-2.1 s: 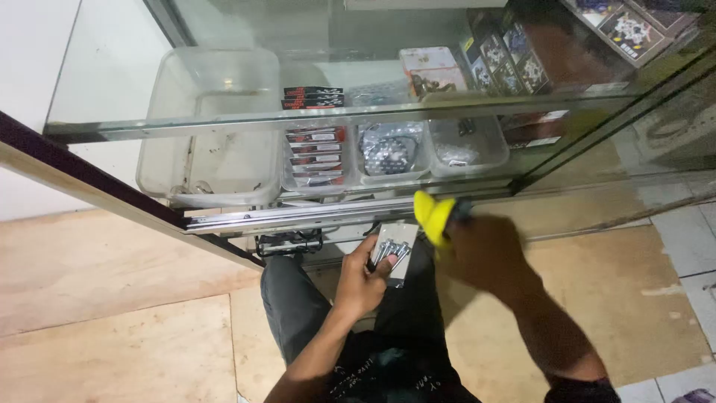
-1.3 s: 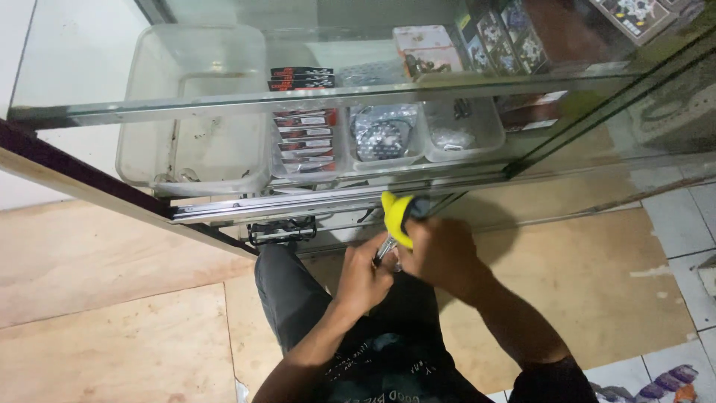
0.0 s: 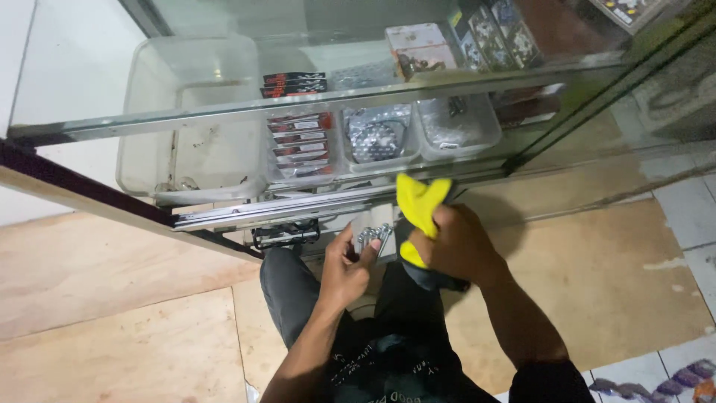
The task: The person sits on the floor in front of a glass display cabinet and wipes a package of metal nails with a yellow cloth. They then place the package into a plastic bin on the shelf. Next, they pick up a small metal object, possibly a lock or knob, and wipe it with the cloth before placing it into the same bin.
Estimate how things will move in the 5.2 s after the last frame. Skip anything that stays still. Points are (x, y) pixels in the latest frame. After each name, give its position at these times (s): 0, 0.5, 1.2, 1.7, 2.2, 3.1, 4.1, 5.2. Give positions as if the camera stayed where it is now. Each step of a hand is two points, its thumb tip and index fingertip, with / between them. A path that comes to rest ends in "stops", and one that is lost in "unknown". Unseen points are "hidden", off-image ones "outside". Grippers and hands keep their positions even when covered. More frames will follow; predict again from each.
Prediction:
package of metal nails: (375, 233) (377, 237) (371, 231) (351, 228) (347, 245) (365, 202) (361, 216) (376, 205)
yellow and grey cloth: (422, 218) (418, 213) (423, 266) (377, 280) (391, 271) (389, 250) (391, 235) (375, 237)
left hand: (376, 244)/(374, 221) (379, 250)/(377, 227) (378, 237)/(374, 214) (322, 206)/(365, 178) (326, 228)/(359, 176) (335, 199)/(361, 164) (315, 201)/(383, 176) (331, 201)/(395, 186)
right hand: (412, 235)/(435, 245) (408, 225)/(428, 231) (411, 265)/(410, 254) (378, 306)/(386, 298) (376, 291)/(382, 291) (378, 280)/(381, 268) (382, 264)/(395, 270) (363, 266)/(379, 270)

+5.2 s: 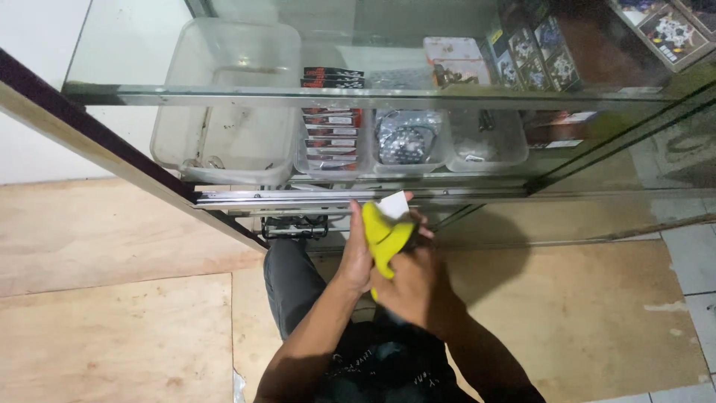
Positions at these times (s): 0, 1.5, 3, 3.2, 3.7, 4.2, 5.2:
package of metal nails: (392, 208) (368, 218) (386, 223) (386, 220) (374, 219) (369, 217) (383, 239)
yellow and grey cloth: (385, 240) (404, 247) (422, 268) (429, 257) (408, 260) (410, 251) (438, 250)
left hand: (348, 199)/(412, 192) (319, 197)/(385, 180) (401, 222)/(393, 207) (407, 231)/(393, 208) (343, 196)/(383, 181) (310, 202)/(364, 164) (346, 193)/(417, 206)
right hand: (370, 267)/(385, 273) (394, 271)/(403, 272) (405, 240)/(412, 245) (414, 240)/(418, 243) (384, 260)/(402, 254) (394, 256)/(399, 247) (437, 282)/(454, 277)

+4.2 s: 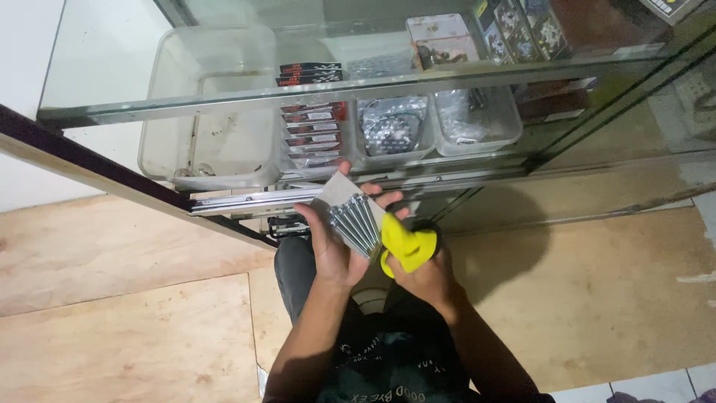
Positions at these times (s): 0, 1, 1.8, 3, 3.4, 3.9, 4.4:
package of metal nails: (355, 217) (373, 238) (379, 238) (381, 240) (377, 234) (376, 245) (384, 257)
yellow and grey cloth: (407, 246) (434, 244) (414, 265) (412, 249) (407, 270) (424, 233) (432, 243)
left hand: (294, 206)/(346, 164) (333, 194)/(405, 202) (339, 195)/(409, 210) (346, 199)/(406, 209) (332, 194)/(412, 202) (400, 270)/(407, 231) (395, 281)/(410, 253)
right hand: (392, 252)/(396, 243) (435, 276)/(453, 270) (445, 280)/(458, 277) (449, 264)/(460, 271) (428, 279)/(444, 278) (454, 261)/(465, 253) (443, 270)/(469, 260)

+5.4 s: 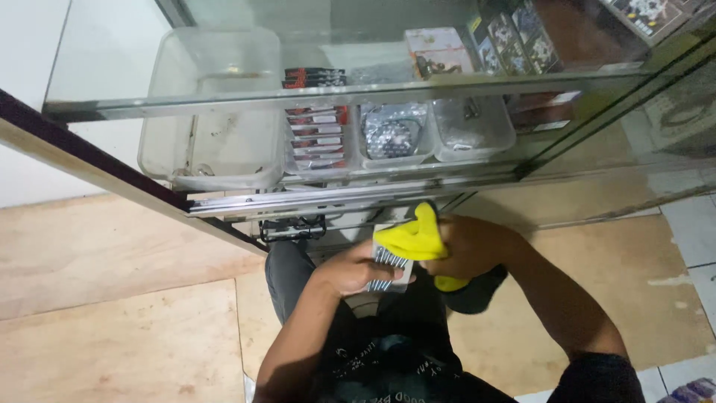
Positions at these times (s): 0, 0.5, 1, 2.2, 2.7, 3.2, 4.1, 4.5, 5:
package of metal nails: (389, 260) (380, 252) (377, 243) (363, 223) (388, 219) (367, 215) (366, 228) (378, 225) (376, 228)
yellow and grey cloth: (422, 241) (427, 227) (437, 234) (421, 257) (426, 249) (401, 261) (394, 243) (417, 235) (423, 230)
left hand: (399, 282)/(405, 262) (393, 274)/(405, 233) (395, 267)/(402, 224) (371, 220)/(371, 180) (391, 228)/(370, 202) (360, 214)/(387, 194) (340, 221)/(385, 201) (358, 229)/(384, 205) (383, 236)/(369, 197)
right hand: (433, 269)/(436, 256) (429, 256)/(442, 241) (439, 262)/(440, 243) (414, 237)/(420, 231) (406, 232)/(423, 222) (375, 273)/(382, 253) (371, 263)/(381, 258) (386, 248)/(398, 239) (397, 239)/(413, 217)

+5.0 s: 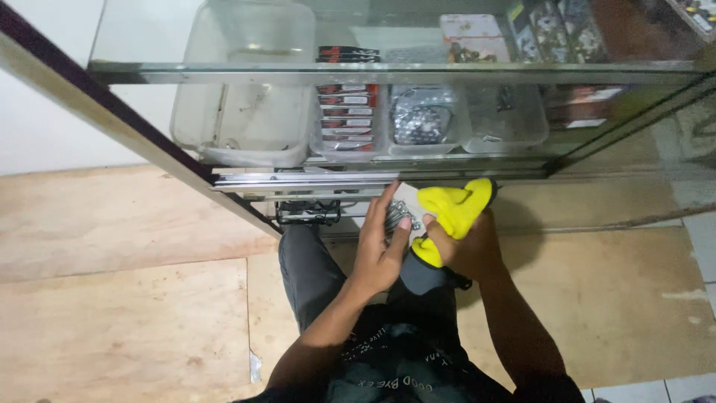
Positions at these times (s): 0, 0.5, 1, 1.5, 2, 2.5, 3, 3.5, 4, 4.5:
package of metal nails: (403, 212) (398, 222) (402, 225) (408, 232) (409, 212) (390, 214) (398, 215) (401, 217) (405, 223) (402, 218)
yellow and grey cloth: (447, 218) (463, 217) (450, 225) (465, 230) (463, 227) (428, 243) (433, 240) (433, 238) (444, 237) (447, 238)
left hand: (409, 220)/(398, 180) (402, 230)/(399, 213) (404, 234)/(404, 222) (412, 240)/(411, 225) (393, 212)/(396, 202) (379, 209)/(381, 223) (387, 205)/(382, 223) (392, 212)/(383, 232) (399, 218)/(395, 222) (391, 225)/(390, 227)
right hand: (420, 225)/(438, 205) (447, 241)/(450, 228) (443, 240)/(463, 245) (443, 243)/(450, 240) (444, 216)/(448, 220) (413, 217)/(421, 214) (417, 217)/(430, 214) (417, 218)/(429, 214) (428, 220)/(436, 218) (428, 221)/(438, 214)

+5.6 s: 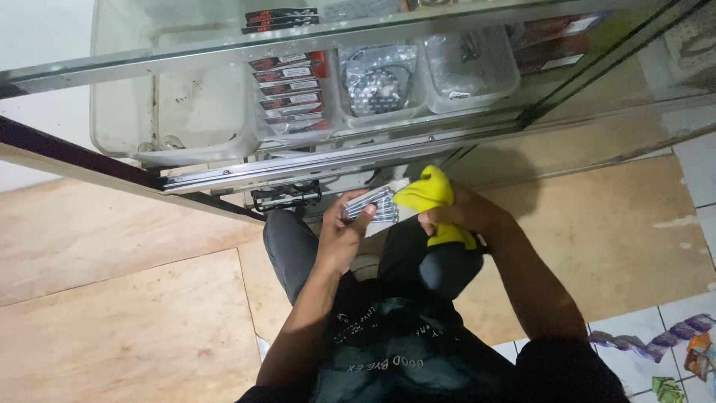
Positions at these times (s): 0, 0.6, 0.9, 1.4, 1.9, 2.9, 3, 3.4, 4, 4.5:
package of metal nails: (376, 206) (375, 218) (380, 215) (378, 220) (371, 228) (381, 223) (381, 222) (377, 215) stops
yellow and grey cloth: (437, 210) (429, 219) (442, 225) (439, 223) (434, 224) (446, 220) (443, 220) (450, 224) (450, 218) (441, 215)
left hand: (375, 205)/(373, 194) (372, 207)/(374, 208) (378, 209)/(381, 212) (376, 212)/(377, 216) (370, 219)/(371, 220) (381, 221)/(379, 213) (381, 219)/(380, 212) (379, 211)/(377, 207) stops
right hand: (418, 220)/(429, 227) (423, 243)/(427, 225) (433, 244)/(430, 236) (432, 249)/(429, 237) (428, 248)/(437, 240) (434, 240)/(440, 237) (435, 242)/(442, 237) (441, 225)/(434, 224) (439, 225)/(433, 215) (434, 236)/(429, 230)

